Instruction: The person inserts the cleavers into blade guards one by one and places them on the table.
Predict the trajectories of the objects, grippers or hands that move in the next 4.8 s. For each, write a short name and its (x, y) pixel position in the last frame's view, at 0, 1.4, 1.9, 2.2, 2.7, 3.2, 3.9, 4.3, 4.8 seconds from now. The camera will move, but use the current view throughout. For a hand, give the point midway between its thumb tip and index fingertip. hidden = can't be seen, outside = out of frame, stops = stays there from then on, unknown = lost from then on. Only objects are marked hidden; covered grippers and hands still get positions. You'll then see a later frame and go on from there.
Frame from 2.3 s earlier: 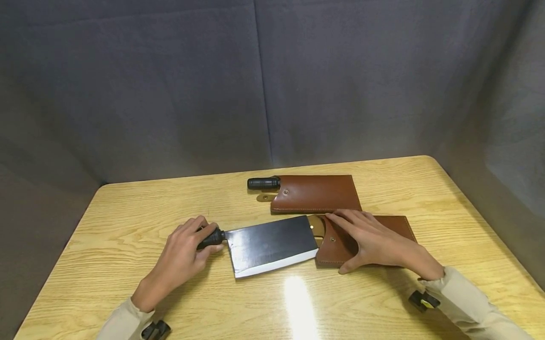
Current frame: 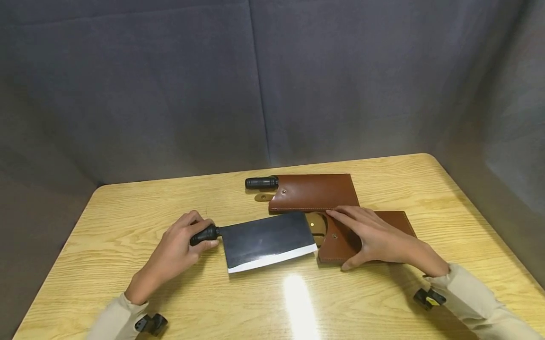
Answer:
brown leather blade guard: (367, 236) (361, 237) (354, 240) (352, 239) (345, 241) (340, 242) (336, 243) (327, 243) (323, 240)
left hand: (221, 230) (227, 230) (230, 230) (231, 228) (228, 225) (232, 224) stops
right hand: (332, 235) (326, 234) (319, 241) (315, 242) (308, 243) (303, 243) (307, 244) (306, 243) (301, 243)

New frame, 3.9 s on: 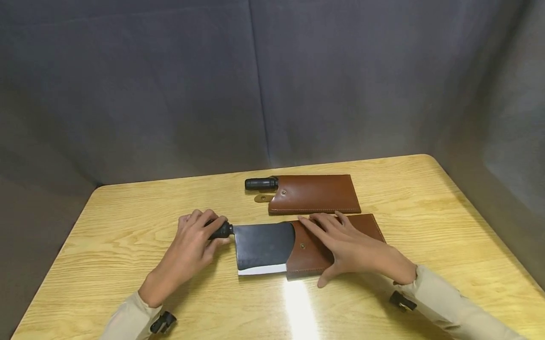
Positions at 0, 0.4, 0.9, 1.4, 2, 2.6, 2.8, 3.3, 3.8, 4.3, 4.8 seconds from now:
steel cleaver with black handle: (256, 246) (256, 246) (257, 244) (259, 242) (259, 241) (258, 240) (259, 238) (257, 236) (257, 234) (257, 232) (259, 228)
brown leather blade guard: (336, 245) (327, 244) (323, 242) (319, 243) (319, 244) (313, 243) (309, 246) (307, 245) (307, 244) stops
left hand: (229, 225) (232, 227) (233, 225) (240, 225) (241, 225) (246, 225) (249, 228) (247, 224) (248, 221) (249, 221) (254, 217)
right hand: (307, 245) (306, 244) (301, 244) (296, 244) (295, 245) (304, 244) (301, 248) (300, 246) (298, 245) stops

